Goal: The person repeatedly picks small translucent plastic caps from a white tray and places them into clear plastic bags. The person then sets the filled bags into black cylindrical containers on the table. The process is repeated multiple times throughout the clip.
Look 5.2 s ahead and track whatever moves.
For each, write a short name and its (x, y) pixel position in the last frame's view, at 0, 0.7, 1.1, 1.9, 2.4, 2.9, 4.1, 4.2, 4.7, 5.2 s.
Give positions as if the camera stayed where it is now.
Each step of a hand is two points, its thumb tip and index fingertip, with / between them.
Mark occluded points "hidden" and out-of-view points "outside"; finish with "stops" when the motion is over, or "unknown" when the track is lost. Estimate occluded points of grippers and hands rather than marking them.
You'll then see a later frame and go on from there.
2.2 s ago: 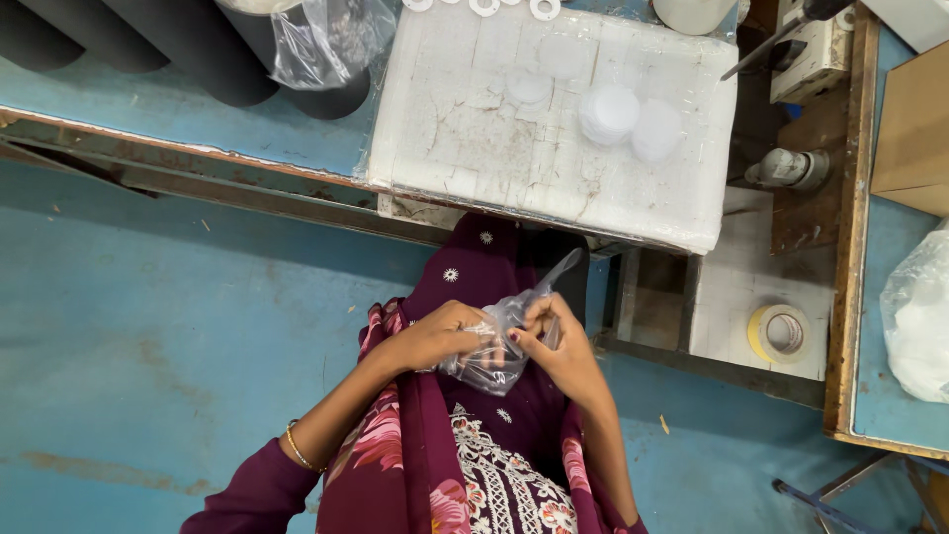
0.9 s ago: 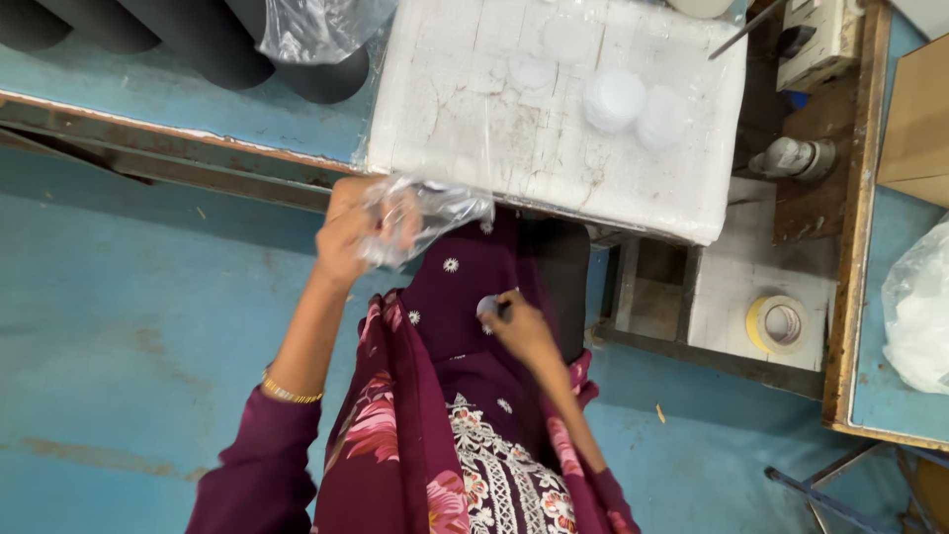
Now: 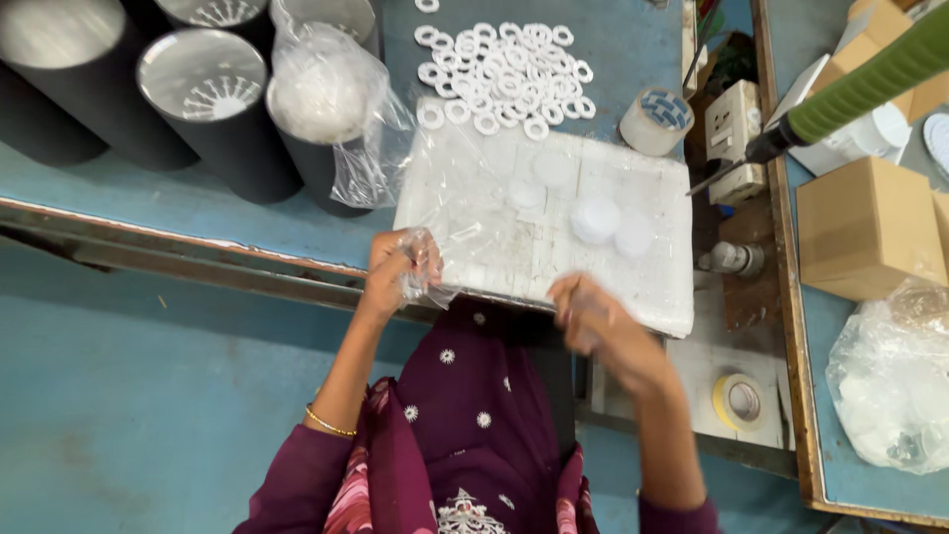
clear plastic bag: (421, 267) (407, 249) (400, 247) (528, 351) (635, 410) (610, 413) (555, 489) (549, 489) (541, 482) (539, 466)
translucent round plastic cap: (584, 311) hidden hidden (565, 191) stops
left hand: (412, 262)/(417, 270) (401, 240)/(407, 253) (397, 242)/(401, 259) (516, 344)/(533, 308) (630, 476)/(592, 329) (595, 404)/(617, 368) (568, 429)/(546, 469) (565, 427)/(544, 468) (556, 426)/(540, 465) (565, 433)/(548, 460)
right hand: (564, 314)/(553, 301) (502, 149)/(524, 126) (504, 147)/(526, 129) (500, 375)/(537, 291) (643, 386)/(641, 347) (598, 427)/(589, 382) (883, 480)/(921, 466) (885, 480)/(923, 463) outside outside

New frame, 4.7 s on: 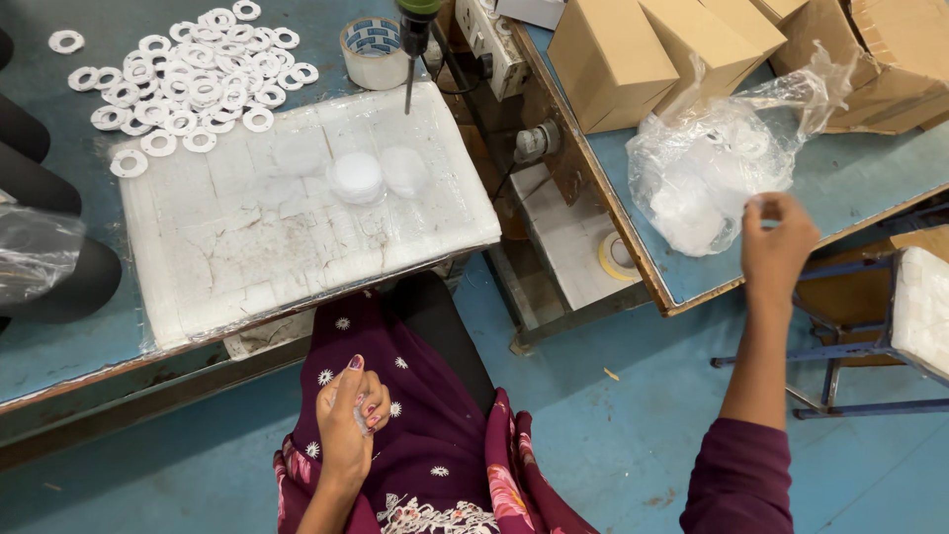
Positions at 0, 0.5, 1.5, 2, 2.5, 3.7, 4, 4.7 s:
clear plastic bag: (362, 417) (354, 404) (260, 365) (220, 373) (222, 376) (247, 372) (249, 377) (269, 380)
long clear plastic sleeve: (749, 200) (810, 166) (343, 335) (290, 361) (310, 347) (311, 363) (337, 338) (338, 352)
left hand: (353, 361)/(356, 403) (367, 363)/(362, 395) (307, 340)/(323, 319) (264, 351)/(278, 339) (262, 357)/(291, 345) (284, 349)/(293, 344) (276, 354)/(300, 352) (299, 368)/(317, 366)
right hand: (751, 204)/(758, 201) (864, 163)/(895, 141) (372, 312)/(361, 290) (323, 340)/(304, 314) (348, 303)/(340, 296) (331, 349)/(321, 336) (341, 346)/(338, 337) (352, 356)/(338, 355)

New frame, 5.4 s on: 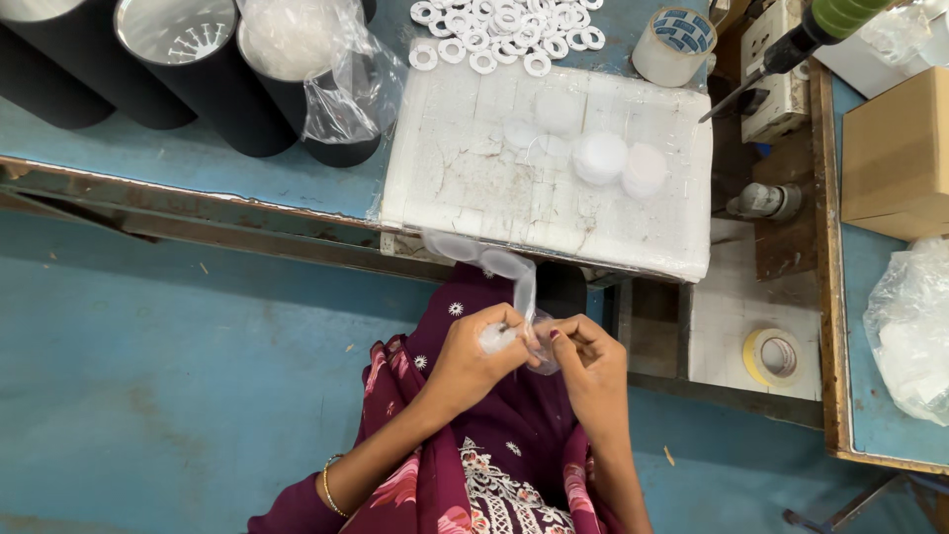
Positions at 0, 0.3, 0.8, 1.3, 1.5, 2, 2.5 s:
long clear plastic sleeve: (519, 294) (519, 303) (515, 302) (533, 299) (531, 296) (569, 312) (537, 334)
left hand: (529, 345)/(526, 344) (515, 336)/(513, 341) (513, 339)/(510, 348) (512, 334)/(507, 338) (525, 336)/(520, 348) (510, 339)/(507, 353) (520, 354)/(520, 365)
right hand: (556, 334)/(543, 336) (557, 334)/(548, 340) (523, 352)/(512, 352) (540, 334)/(532, 331) (537, 332)/(530, 332) (574, 324)/(562, 323) (554, 341)/(537, 341)

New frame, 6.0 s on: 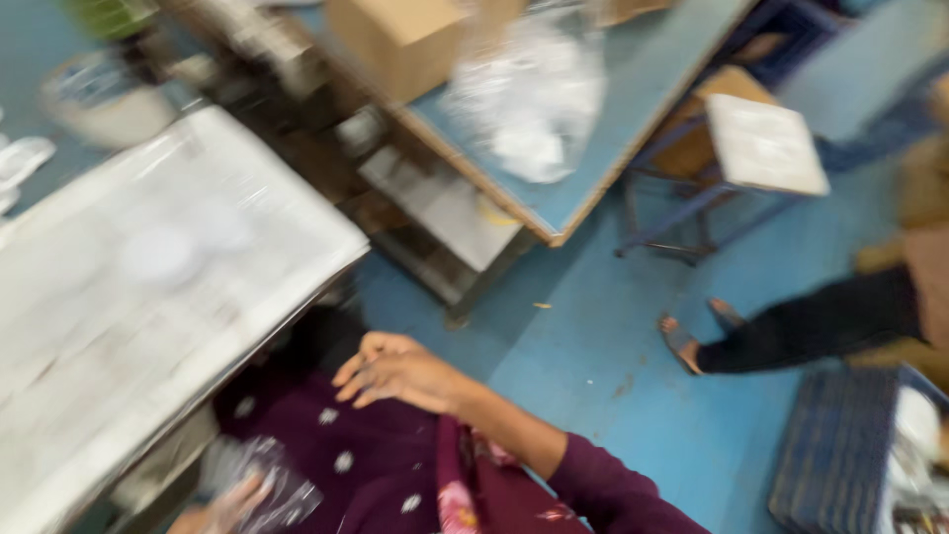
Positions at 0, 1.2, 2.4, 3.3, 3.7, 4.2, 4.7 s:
clear plastic bag: hidden (264, 489) (243, 497) (245, 500) (251, 495) (203, 508) outside
long clear plastic sleeve: (259, 482) (293, 461) (258, 463) (290, 462) (305, 462) (291, 460) (278, 476)
left hand: (252, 492)/(255, 483) (286, 467)/(292, 475) (259, 472)/(247, 473) (271, 470)/(273, 480) (276, 463)/(277, 478) (230, 471)/(228, 493) (199, 494)/(203, 512)
right hand: (362, 368)/(367, 365) (322, 464)/(330, 467) (270, 444)/(257, 432) (306, 448)/(305, 432) (304, 420)/(310, 419) (318, 383)/(318, 414) (310, 384)/(318, 405)

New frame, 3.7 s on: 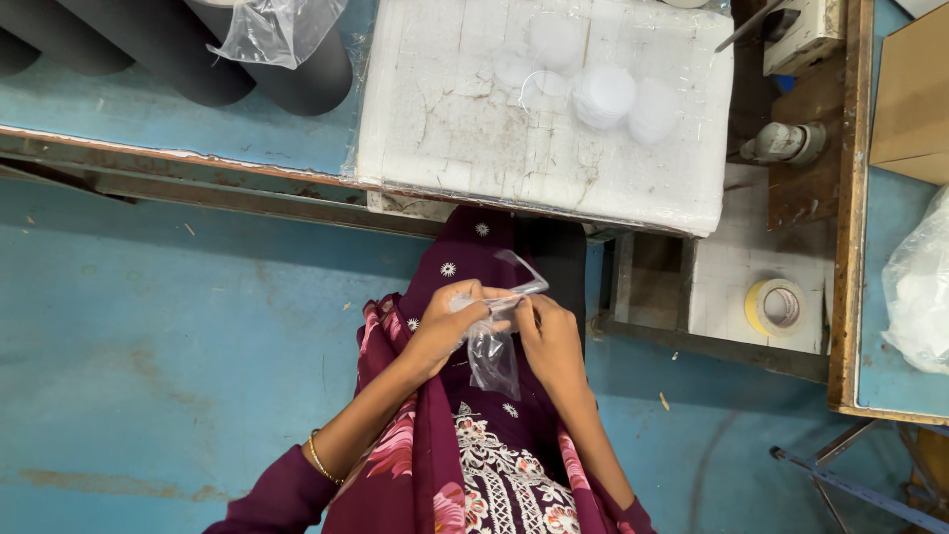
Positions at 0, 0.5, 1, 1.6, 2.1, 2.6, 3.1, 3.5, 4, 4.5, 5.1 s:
clear plastic bag: (458, 303) (440, 281) (421, 280) (387, 272) (439, 303) (442, 302) (487, 300) (458, 287) (465, 314) (477, 328) (477, 331)
long clear plastic sleeve: (497, 323) (494, 313) (481, 313) (445, 303) (487, 344) (489, 344) (510, 348) (488, 336) (492, 342) (508, 338) (512, 340)
translucent round plastic cap: hidden (530, 302) (535, 307) (581, 298) (571, 322) (560, 314) (546, 320) (552, 325) hidden hidden hidden
left hand: (486, 304)/(479, 313) (470, 279)/(458, 290) (448, 272)/(441, 284) (419, 271)/(408, 278) (467, 307)/(456, 312) (469, 301)/(461, 307) (505, 297)/(495, 293) (481, 287)/(472, 294) (474, 285)/(475, 295) (481, 302)/(481, 310) (489, 306)/(491, 311)
right hand: (523, 300)/(520, 301) (551, 289)/(530, 305) (547, 283)/(537, 301) (597, 282)/(581, 294) (580, 293)/(560, 296) (531, 305)/(537, 320) (527, 316)/(527, 319) (534, 317)/(533, 323) (513, 325)/(527, 313) (523, 327)/(534, 316) (524, 317)/(525, 313)

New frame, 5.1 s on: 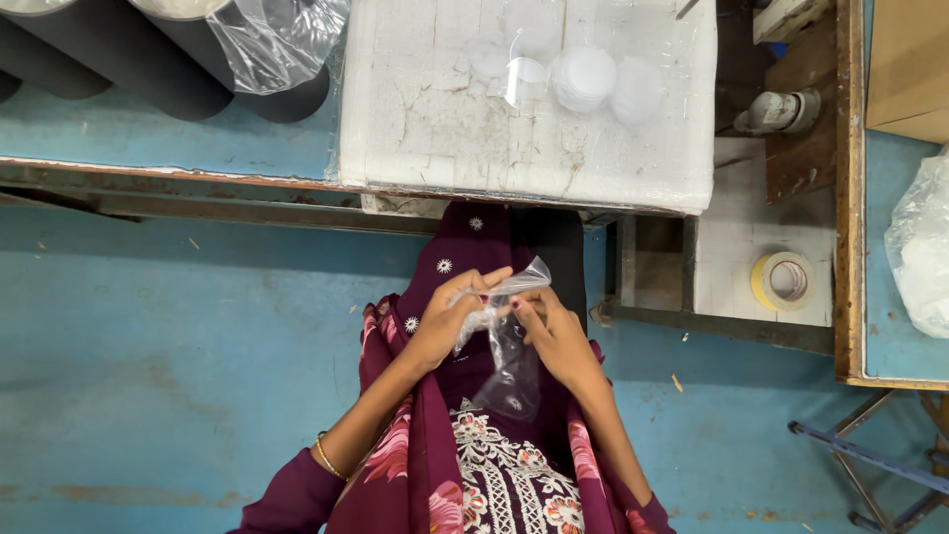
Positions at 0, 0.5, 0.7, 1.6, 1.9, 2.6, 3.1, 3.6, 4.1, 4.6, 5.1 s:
clear plastic bag: (472, 322) (467, 324) (462, 321) (440, 318) (440, 302) (449, 295) (468, 294) (475, 299) (432, 300) (333, 286) (286, 299)
long clear plastic sleeve: (507, 329) (503, 331) (502, 329) (486, 353) (488, 360) (511, 353) (525, 354) (517, 369) (485, 321) (381, 312) (334, 311)
translucent round plastic cap: hidden hidden hidden (579, 312) (557, 305) (581, 311) (580, 305) (564, 247) (545, 180) (523, 103) hidden
translucent round plastic cap: hidden hidden hidden (512, 289) (514, 306) (537, 312) (528, 298) (527, 244) (525, 180) (523, 103) hidden
left hand: (482, 297)/(484, 302) (478, 303)/(481, 304) (472, 300)/(474, 301) (452, 297)/(454, 300) (462, 300)/(462, 301) (481, 281)/(477, 284) (498, 293)/(507, 291) (504, 298)/(516, 297) (445, 271)/(457, 274) (338, 251)/(347, 254) (289, 269)/(300, 269)
right hand: (518, 305)/(520, 301) (532, 309)/(517, 295) (533, 304)/(512, 297) (578, 296)/(569, 281) (526, 299)/(530, 309) (550, 300)/(556, 320) (542, 292)/(557, 286) (519, 304)/(527, 280) (554, 288)/(513, 273) (504, 120)/(500, 89) (473, 94)/(465, 34)

